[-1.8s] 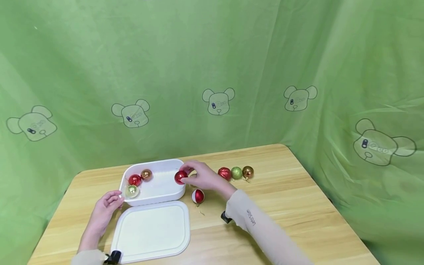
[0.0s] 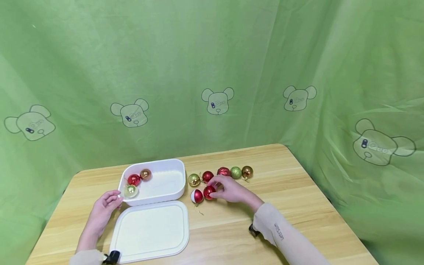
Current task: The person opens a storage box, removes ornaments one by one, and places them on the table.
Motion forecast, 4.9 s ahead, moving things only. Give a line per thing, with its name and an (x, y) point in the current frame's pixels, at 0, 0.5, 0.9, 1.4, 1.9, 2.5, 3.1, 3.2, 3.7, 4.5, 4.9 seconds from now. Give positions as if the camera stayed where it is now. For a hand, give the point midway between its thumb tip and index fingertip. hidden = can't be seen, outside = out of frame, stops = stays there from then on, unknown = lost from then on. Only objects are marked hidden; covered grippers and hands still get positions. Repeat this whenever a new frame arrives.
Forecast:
right hand: (220, 190) (220, 191) (220, 190) (221, 189) (221, 182) (201, 174) (165, 182) (162, 183) (149, 185) (142, 194) (142, 194)

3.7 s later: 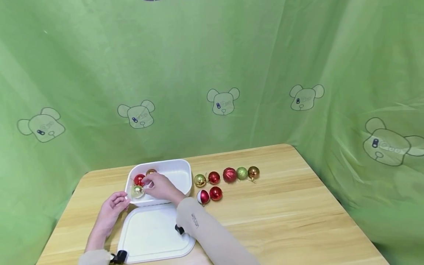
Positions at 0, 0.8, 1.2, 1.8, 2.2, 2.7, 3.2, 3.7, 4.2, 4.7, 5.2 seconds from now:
pale gold ball ornament: (137, 191) (137, 195) (136, 196) (138, 194) (143, 192) (151, 185) (161, 182) (173, 181) (185, 180) (198, 181) (213, 182)
right hand: (155, 186) (148, 194) (148, 195) (150, 193) (154, 190) (162, 184) (172, 181) (184, 179) (195, 179) (208, 180) (223, 180)

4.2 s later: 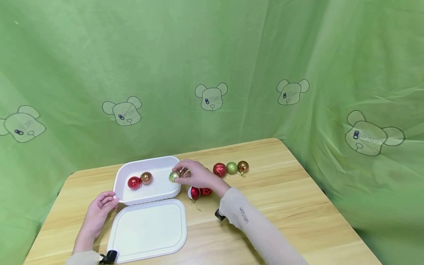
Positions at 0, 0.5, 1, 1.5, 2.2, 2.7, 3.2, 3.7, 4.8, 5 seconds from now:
pale gold ball ornament: (175, 177) (188, 178) (203, 178) (211, 178) (217, 184) (218, 186) (218, 186) (217, 185) stops
right hand: (185, 175) (198, 176) (213, 176) (222, 176) (227, 181) (228, 184) (228, 184) (228, 182) (229, 181) (229, 179)

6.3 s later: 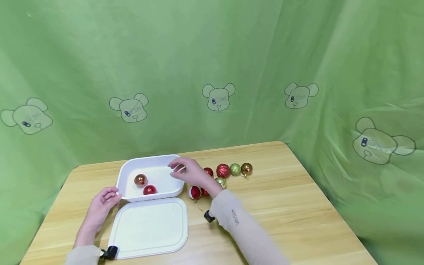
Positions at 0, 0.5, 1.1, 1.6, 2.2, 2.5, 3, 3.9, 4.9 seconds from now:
shiny red ball ornament: (150, 191) (150, 191) (150, 191) (150, 191) (150, 190) (150, 189) (150, 187) (162, 178) (209, 171)
right hand: (181, 170) (162, 178) (159, 180) (157, 184) (156, 190) (157, 190) (158, 189) (169, 174) (217, 167)

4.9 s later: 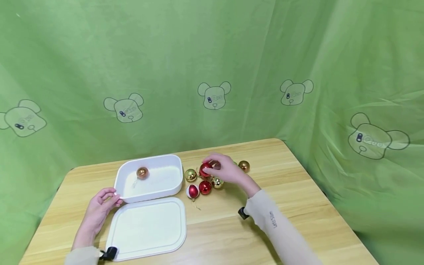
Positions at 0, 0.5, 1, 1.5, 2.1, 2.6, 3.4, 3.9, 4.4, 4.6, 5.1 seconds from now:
shiny red ball ornament: (206, 170) (224, 172) (230, 178) (231, 182) stops
right hand: (214, 166) (231, 169) (238, 174) (238, 178) (238, 179) (240, 176) (216, 167) (183, 165) (158, 169) (156, 171) (151, 175)

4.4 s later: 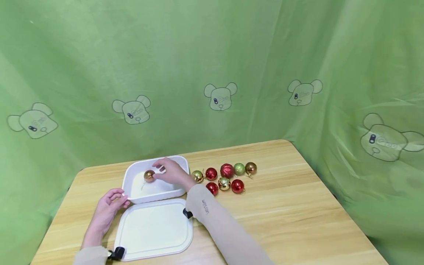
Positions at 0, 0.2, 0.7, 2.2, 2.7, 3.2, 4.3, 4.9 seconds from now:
bronze ball ornament: (150, 176) (150, 176) (149, 178) (151, 175) (168, 171) (204, 169) (248, 178) (252, 184)
right hand: (165, 170) (162, 172) (158, 176) (161, 176) (177, 172) (214, 169) (258, 177) (261, 183)

